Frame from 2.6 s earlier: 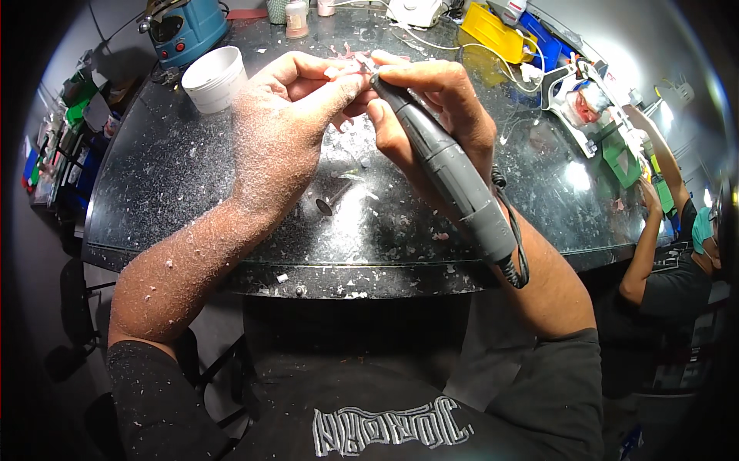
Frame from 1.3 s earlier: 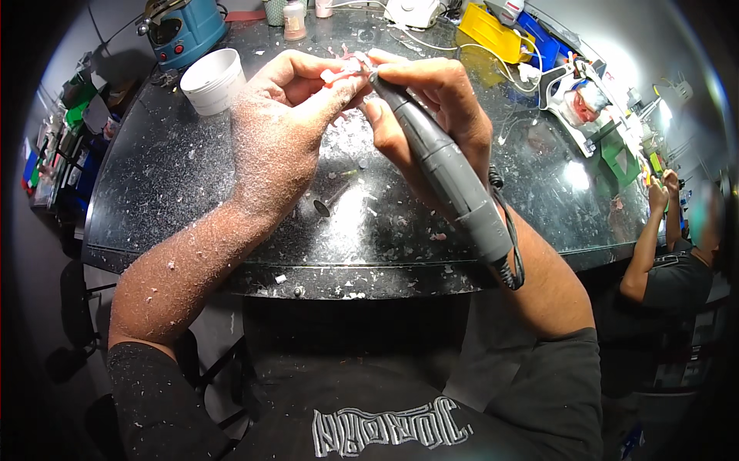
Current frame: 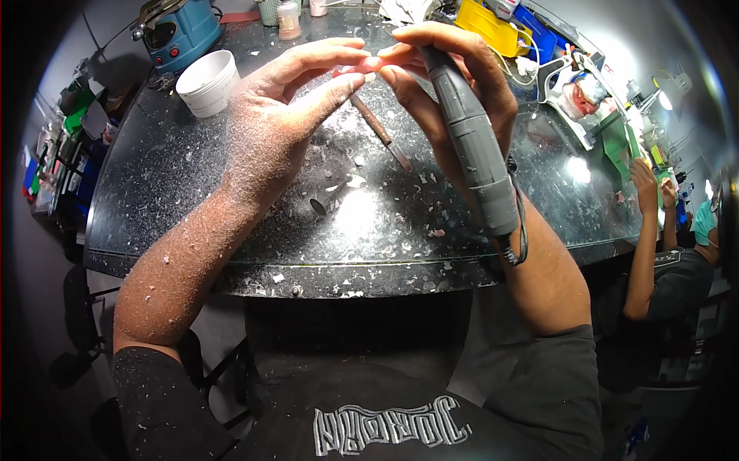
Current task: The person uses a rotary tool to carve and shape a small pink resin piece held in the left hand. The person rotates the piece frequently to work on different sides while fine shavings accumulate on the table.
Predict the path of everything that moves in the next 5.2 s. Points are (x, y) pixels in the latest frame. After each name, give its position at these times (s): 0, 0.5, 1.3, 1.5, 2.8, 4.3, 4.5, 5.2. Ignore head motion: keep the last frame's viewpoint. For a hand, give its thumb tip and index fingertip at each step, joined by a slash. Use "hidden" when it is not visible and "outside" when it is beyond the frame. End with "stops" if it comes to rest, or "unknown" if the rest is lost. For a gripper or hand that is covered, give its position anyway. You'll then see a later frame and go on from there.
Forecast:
gray corded rotary tool: (471, 138) (461, 142) (479, 103) (471, 109) (500, 89) (475, 135) (491, 123) (461, 127)
small pink resin denture piece: (365, 65) (366, 71) (373, 84) (370, 84) (379, 71) (390, 52) (369, 56) (387, 74)
left hand: (354, 85)/(359, 58) (355, 84)/(358, 72) (352, 75)/(356, 69) (350, 78)/(359, 82) (354, 77)/(355, 66) (324, 37)/(327, 5) (348, 69)/(355, 51) (361, 96)/(372, 69)
right hand: (389, 77)/(406, 27) (386, 77)/(392, 35) (388, 73)/(388, 40) (377, 82)/(384, 41) (390, 64)/(399, 35) (391, 69)/(405, 24) (394, 72)/(413, 30) (369, 85)/(395, 40)

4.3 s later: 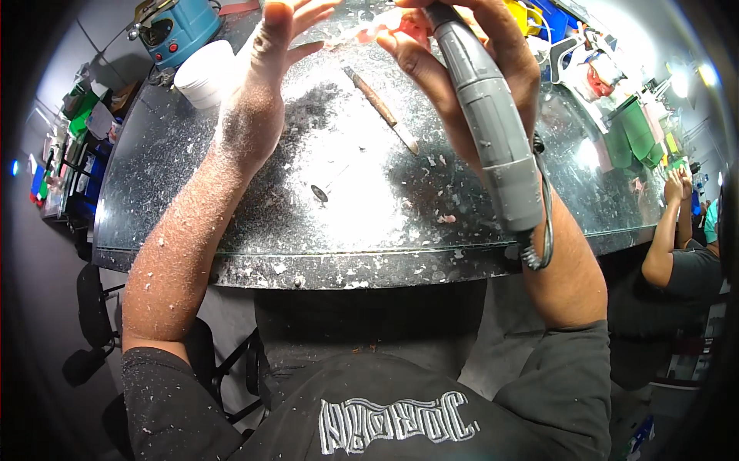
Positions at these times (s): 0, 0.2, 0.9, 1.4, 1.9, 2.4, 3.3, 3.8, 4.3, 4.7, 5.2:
gray corded rotary tool: (490, 113) (507, 100) (475, 105) (493, 95) (524, 70) (532, 70) hidden hidden hidden hidden hidden
small pink resin denture piece: (393, 25) (372, 32) (392, 50) (395, 59) (403, 46) (300, 23) (342, 40) (347, 38) (349, 42) (351, 44) (356, 54)
left hand: (319, 12)/outside (349, 46)/(358, 28) (365, 74)/(375, 45) (371, 79)/(388, 62) (359, 66)/(353, 30) (336, 32)/(357, 45) (349, 45)/(368, 33) (355, 59)/(354, 32) (352, 58)/(346, 38) (357, 61)/(356, 41) (364, 64)/(361, 50)
right hand: (395, 43)/outside (399, 47)/(418, 3) (373, 61)/(399, 14) (394, 49)/(409, 31) (419, 20)/(434, 12) (424, 14)/(426, 20) (375, 69)/(364, 47) (382, 65)/(373, 47) (370, 68)/(370, 50) (378, 58)/(373, 50) (375, 61)/(380, 62)

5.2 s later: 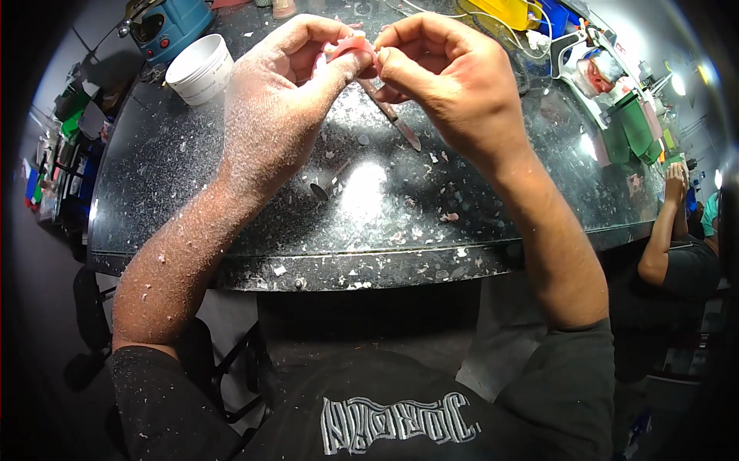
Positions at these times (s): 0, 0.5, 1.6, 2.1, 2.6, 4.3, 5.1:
gray corded rotary tool: hidden hidden hidden hidden hidden (451, 68) (495, 77)
small pink resin denture piece: (351, 47) (347, 43) (334, 44) (347, 56) (340, 34) (363, 49) (352, 41)
left hand: (360, 57)/(355, 43) (351, 55)/(350, 40) (351, 52)/(341, 45) (353, 66)/(349, 50) (329, 37)/(334, 29) (349, 55)/(358, 22) (341, 50)/(332, 31)
right hand: (371, 54)/(376, 55) (384, 58)/(373, 47) (405, 39)/(388, 43) (373, 54)/(359, 50) (381, 47)/(371, 34) (432, 38)/(457, 25) (402, 25)/outside

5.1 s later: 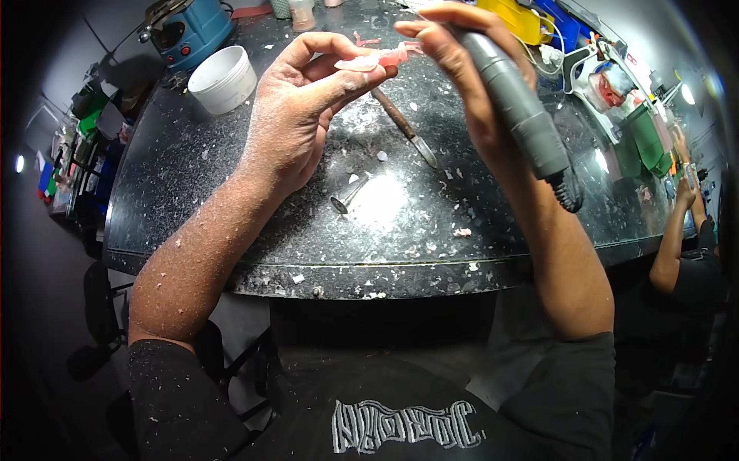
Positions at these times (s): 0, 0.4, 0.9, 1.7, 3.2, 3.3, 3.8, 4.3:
gray corded rotary tool: (510, 98) (491, 124) (518, 95) (524, 90) (525, 95) (530, 95) (534, 92) (526, 94)
small pink resin denture piece: (375, 60) (406, 75) (357, 39) (352, 44) (357, 53) (357, 52) (387, 45) (376, 53)
left hand: (364, 69)/(356, 50) (385, 97)/(384, 81) (369, 70)/(349, 38) (370, 77)/(340, 37) (376, 74)/(360, 48) (377, 77)/(360, 49) (367, 67)/(368, 54) (361, 59)/(369, 46)
right hand: (423, 46)/(425, 14) (413, 78)/(403, 25) (437, 44)/(423, 36) (420, 55)/(426, 54) (424, 51)/(420, 42) (432, 49)/(428, 37) (446, 52)/(433, 26) (430, 69)/(419, 45)

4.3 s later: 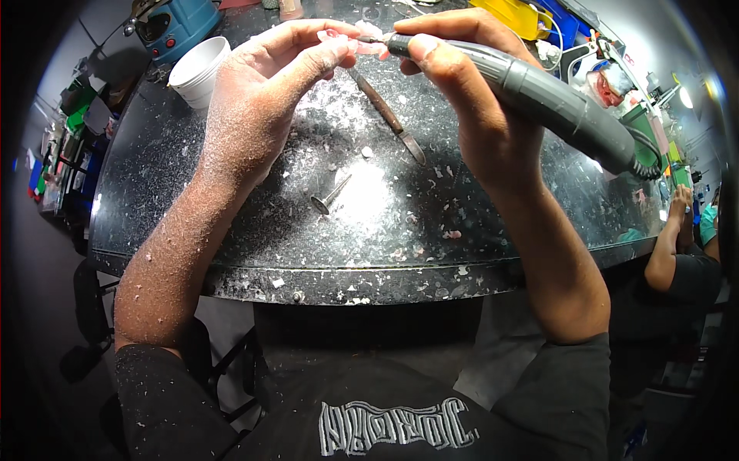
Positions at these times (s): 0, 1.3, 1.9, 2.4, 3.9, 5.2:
gray corded rotary tool: (522, 88) (523, 87) (527, 100) (524, 105) (498, 133) (521, 85)
small pink resin denture piece: (358, 41) (361, 39) (361, 36) (363, 38) (359, 27) (340, 26)
left hand: (341, 48)/(352, 36) (343, 48)/(354, 26) (345, 53)/(346, 27) (343, 52)/(343, 32) (319, 30)/(350, 20) (347, 59)/(350, 34)
right hand: (416, 59)/(406, 33) (415, 61)/(401, 36) (410, 57)/(404, 26) (413, 64)/(404, 37) (407, 84)/(396, 36) (426, 37)/(411, 19)

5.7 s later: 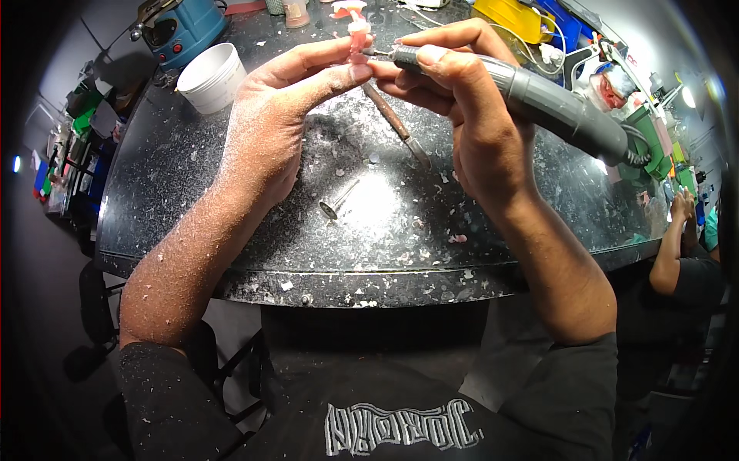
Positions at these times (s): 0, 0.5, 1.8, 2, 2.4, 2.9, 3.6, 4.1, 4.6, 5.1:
gray corded rotary tool: (522, 92) (520, 96) (530, 101) (522, 106) (507, 112) (493, 117) (490, 120) stops
small pink resin denture piece: (358, 32) (353, 33) (371, 37) (374, 42) (371, 45) (364, 52) (360, 54) (358, 53) (362, 53) (364, 48)
left hand: (356, 73)/(362, 44) (358, 75)/(359, 53) (354, 74)/(349, 48) (353, 78)/(351, 51) (356, 79)/(351, 53) (355, 73)/(349, 54) (353, 72)/(348, 53) (353, 71)/(347, 52) (353, 80)/(352, 55) (342, 79)/(350, 54)
right hand: (434, 53)/(410, 45) (431, 57)/(408, 48) (433, 45)/(436, 9) (423, 58)/(426, 25) (406, 72)/(409, 38) (388, 88)/(401, 45) (384, 92)/(397, 46) (381, 94)/(396, 47) (385, 92)/(396, 45) (389, 83)/(404, 42)

